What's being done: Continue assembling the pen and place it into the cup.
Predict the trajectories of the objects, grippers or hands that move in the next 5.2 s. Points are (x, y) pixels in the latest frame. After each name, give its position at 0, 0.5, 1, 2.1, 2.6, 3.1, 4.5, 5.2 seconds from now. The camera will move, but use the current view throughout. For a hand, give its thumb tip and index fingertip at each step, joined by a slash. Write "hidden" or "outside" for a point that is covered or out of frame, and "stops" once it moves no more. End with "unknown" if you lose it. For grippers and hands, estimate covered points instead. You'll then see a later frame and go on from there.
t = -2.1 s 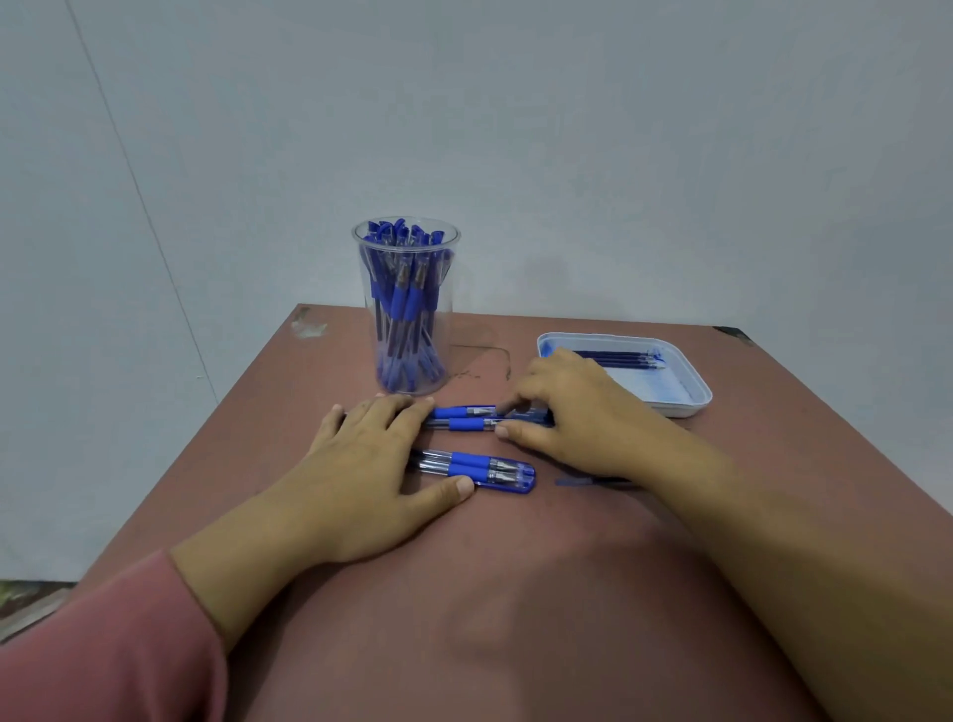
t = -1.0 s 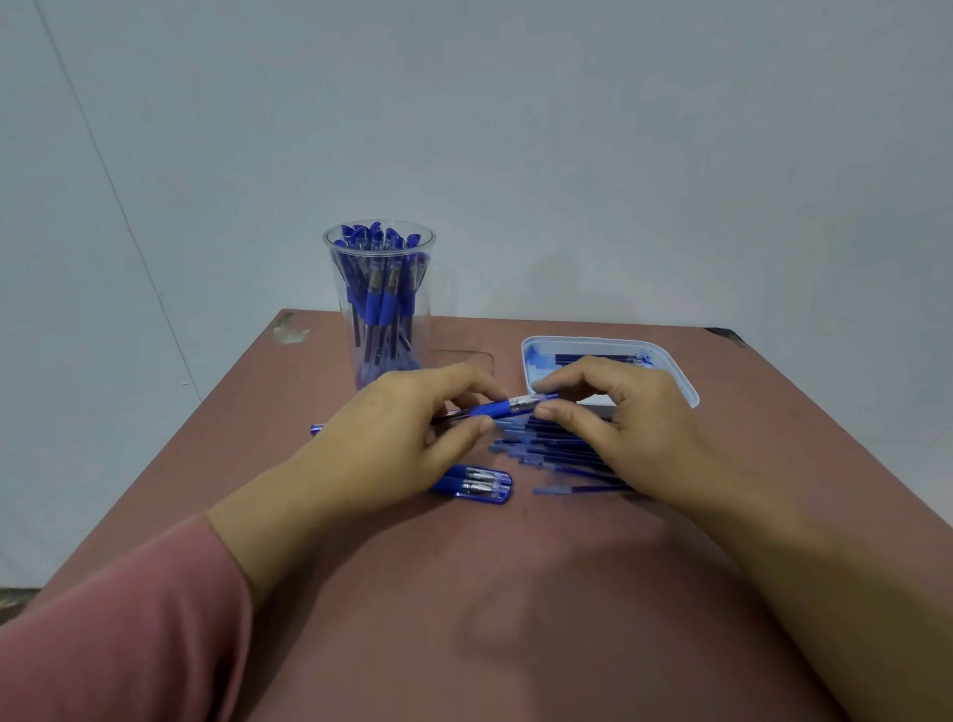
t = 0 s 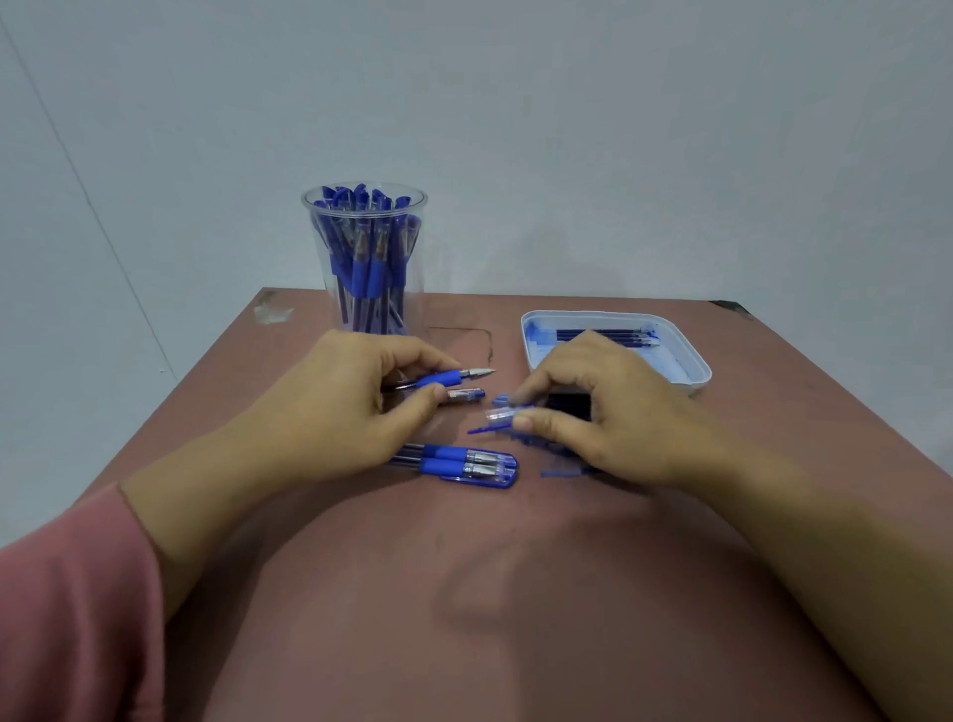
blue gel pen: (421, 383) (436, 383) (441, 388) (438, 388) (437, 387) (438, 384) (435, 389) (441, 395)
clear pen cap with blue clip: (502, 418) (481, 430) stops
silver metal pen tip: (479, 372) (504, 376) (497, 381) (496, 385) (505, 384) (508, 378) (513, 448) (513, 448)
blue ink refill: hidden hidden hidden hidden hidden (491, 380) (500, 384) (520, 394)
left hand: (448, 384)/(464, 369) (465, 395)/(485, 362) (467, 401)/(484, 372) (467, 401)/(489, 366) (472, 398)/(491, 361) (466, 396)/(490, 369) (465, 402)/(485, 373) (467, 408)/(488, 378)
right hand: (511, 420)/(507, 408) (507, 382)/(495, 373) (506, 382)/(501, 374) (499, 390)/(487, 372) (493, 394)/(487, 359) (512, 386)/(510, 370) (504, 389)/(488, 368) (529, 395)/(507, 367)

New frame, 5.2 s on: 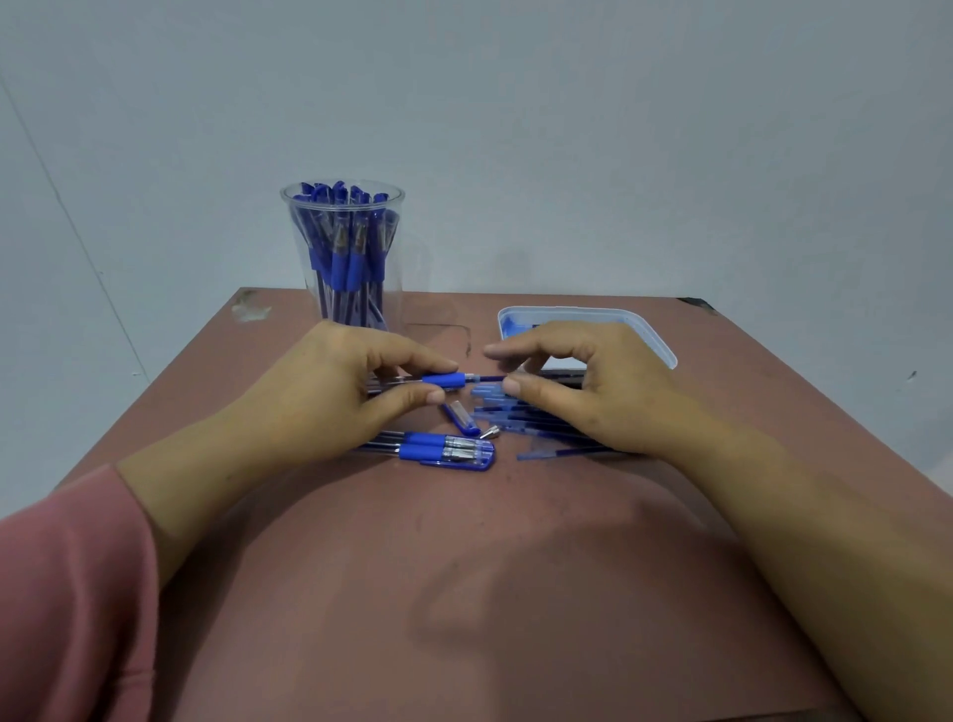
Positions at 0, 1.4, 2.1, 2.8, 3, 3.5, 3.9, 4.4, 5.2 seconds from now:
blue gel pen: (420, 381) (415, 369) (408, 367) (408, 366) (408, 365) (403, 355) (406, 352) (401, 352) (416, 372)
blue ink refill: (496, 378) (553, 387) (553, 387) (553, 387) (553, 387) (553, 387) hidden hidden hidden
blue ink refill: hidden hidden (573, 334) (564, 350) (560, 342) (541, 351) (525, 363) (524, 361) (487, 367)
left hand: (445, 392)/(465, 365) (441, 383)/(459, 355) (440, 382)/(460, 352) (445, 382)/(465, 351) (438, 381)/(460, 350) (421, 366)/(436, 337) (426, 362)/(440, 332) (423, 362)/(438, 333) (451, 380)/(466, 349)
right hand: (505, 380)/(483, 353) (550, 366)/(540, 352) (569, 346)/(552, 315) (572, 351)/(566, 344) (566, 345)/(554, 340) (536, 361)/(518, 353) (525, 370)/(507, 362) (524, 369)/(502, 355) (489, 380)/(474, 363)

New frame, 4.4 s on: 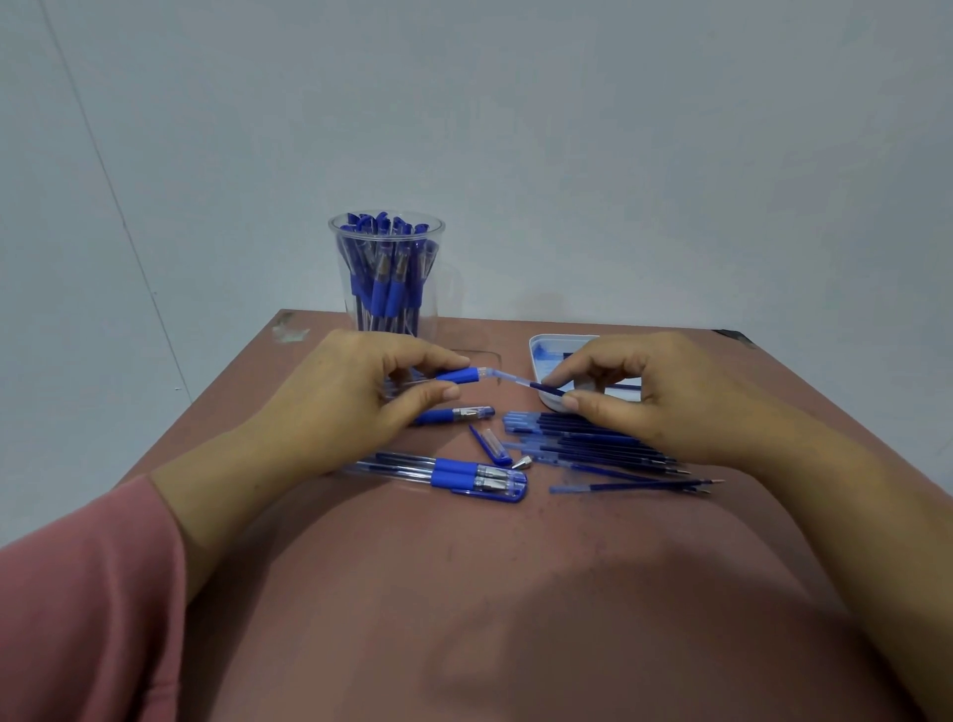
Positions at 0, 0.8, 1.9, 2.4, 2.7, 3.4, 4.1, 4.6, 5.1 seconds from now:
blue gel pen: (436, 378) (452, 399) (443, 386) (443, 387) (443, 387) (442, 387) (450, 392) stops
silver metal pen tip: (523, 462) (523, 462) (522, 463) (533, 430) (540, 420) (542, 391) (520, 390) stops
blue ink refill: (560, 392) (522, 396) (510, 382) (510, 384) (511, 382) (510, 383) hidden hidden hidden
left hand: (458, 389)/(473, 360) (487, 409)/(502, 378) (463, 399)/(486, 366) (467, 401)/(489, 367) (464, 400)/(488, 366) (463, 401)/(491, 369) (485, 407)/(507, 377) (485, 408)/(505, 376) (486, 406)/(499, 373)
right hand: (559, 399)/(538, 385) (523, 410)/(509, 392) (521, 467)/(507, 445) (541, 439)/(538, 432) (539, 424)/(524, 428) (538, 399)/(515, 366) (514, 409)/(507, 358) (519, 393)/(513, 384) (516, 411)/(509, 370)

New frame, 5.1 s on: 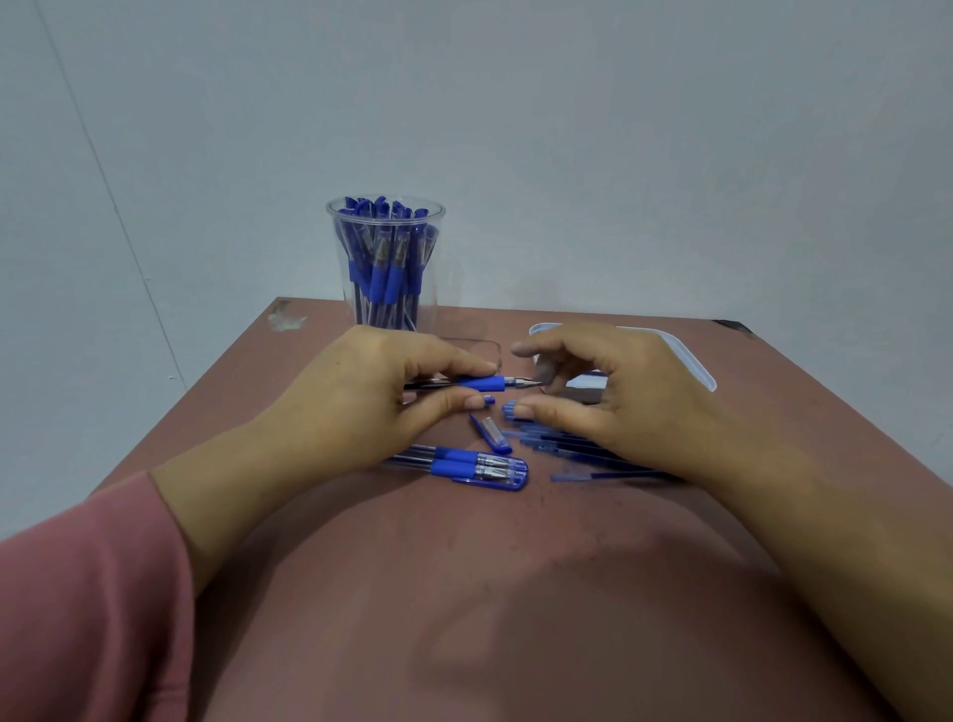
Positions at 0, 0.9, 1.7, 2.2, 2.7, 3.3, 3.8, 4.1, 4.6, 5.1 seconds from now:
blue gel pen: (453, 383) (454, 381) (409, 353) (414, 355) (452, 383) (511, 384) (559, 208) (485, 148) (407, 271) hidden
clear pen cap with blue clip: (491, 433) (491, 433) (475, 425) (529, 366) (521, 381) (585, 353) (653, 177) (558, 84) (421, 202) hidden
silver metal pen tip: (521, 383) (520, 380) (479, 350) (484, 352) hidden hidden hidden hidden hidden hidden
clear pen cap with blue clip: (488, 400) (488, 400) (488, 400) (488, 400) (488, 400) (488, 400) (488, 400) (488, 400) (488, 400) (465, 402)
left hand: (488, 394)/(501, 360) (485, 396)/(501, 360) (438, 368)/(457, 337) (440, 369)/(458, 334) (488, 391)/(495, 363) (486, 459)/(443, 349) (475, 513)/(437, 393) (478, 511)/(440, 394) (476, 506)/(438, 394) (475, 504)/(437, 393)
right hand: (518, 399)/(511, 358) (514, 388)/(512, 375) (459, 427)/(483, 419) (522, 364)/(533, 361) (503, 392)/(504, 382) (560, 367)/(565, 354) (620, 179)/(652, 147) (536, 102)/(576, 65) (417, 179)/(417, 203) (457, 401)/(448, 391)

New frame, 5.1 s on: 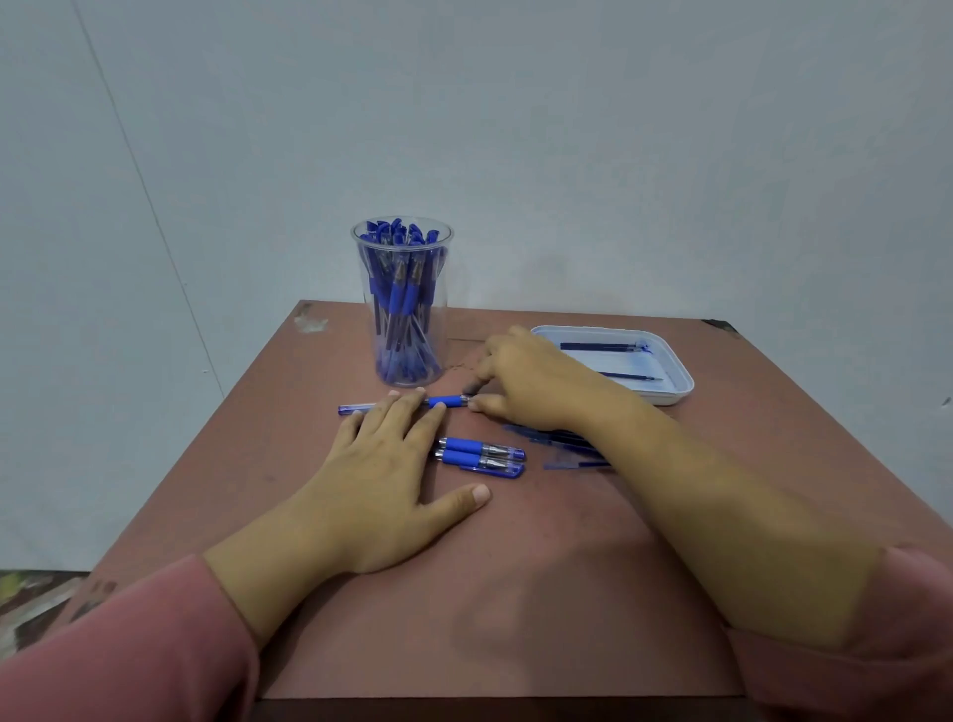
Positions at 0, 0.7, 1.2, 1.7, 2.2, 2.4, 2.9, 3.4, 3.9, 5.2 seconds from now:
blue gel pen: (424, 402) (475, 381) (470, 391) (480, 392) (455, 398) (437, 385) (435, 381) (450, 385) (450, 384) (450, 377)
clear pen cap with blue clip: (471, 400) (535, 380) (525, 388) (531, 392) (539, 385) (523, 401) (495, 425) stops
silver metal pen tip: hidden hidden hidden hidden (507, 399) (489, 383) (491, 380) (506, 387) (495, 384) (505, 379)
left hand: (479, 486)/(447, 392) (509, 389)/(507, 371) (501, 394)/(502, 376) (499, 394)/(517, 386) (483, 409)/(499, 389) (455, 396)/(477, 377) (459, 394)/(475, 368) (474, 397)/(486, 373) (474, 394)/(486, 371) (466, 378)/(476, 367)
right hand: (465, 398)/(456, 389) (535, 390)/(526, 370) (524, 390)/(517, 377) (531, 389)/(522, 381) (535, 390)/(534, 381) (517, 403)/(519, 399) (499, 402)/(497, 391) (502, 397)/(494, 377) (500, 383)/(494, 373) (506, 380)/(501, 375)

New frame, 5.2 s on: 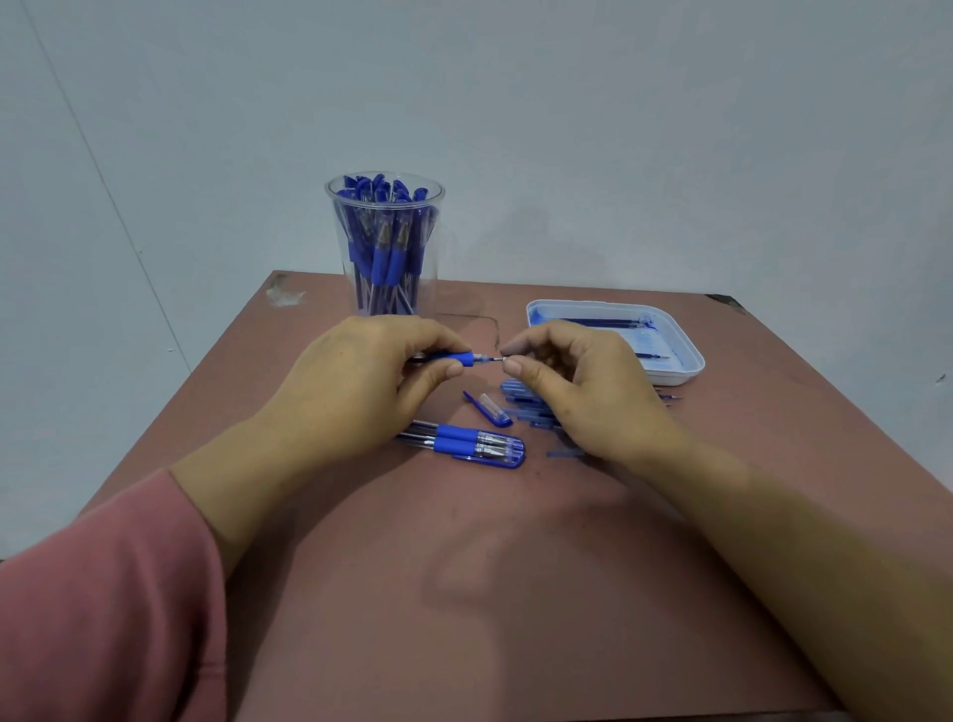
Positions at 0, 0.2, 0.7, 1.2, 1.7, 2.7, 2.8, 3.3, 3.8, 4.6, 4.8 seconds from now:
blue gel pen: (444, 357) (418, 349) (418, 353) (440, 360) (442, 367) stops
silver metal pen tip: (505, 359) (506, 375) (479, 421) stops
blue ink refill: (490, 359) (471, 350) (468, 353) (507, 358) (525, 368) (564, 384) (584, 381) stops
blue ink refill: (646, 354) (646, 354) (646, 354) (646, 354) (646, 354) (646, 354) (646, 354) (590, 350) (594, 354) (584, 369) (572, 368)
left hand: (460, 358)/(471, 346) (437, 353)/(451, 337) (440, 358)/(453, 343) (466, 366)/(477, 342) (463, 374)/(478, 349) stops
right hand: (505, 360)/(500, 354) (512, 375)/(494, 373) (496, 388)/(470, 379) (515, 370)/(515, 366) (546, 374)/(525, 361) (566, 382)/(545, 372) (575, 361)/(561, 352) (595, 348)/(590, 351) (597, 351)/(593, 352) (575, 385)/(567, 372) (563, 383)/(560, 373)

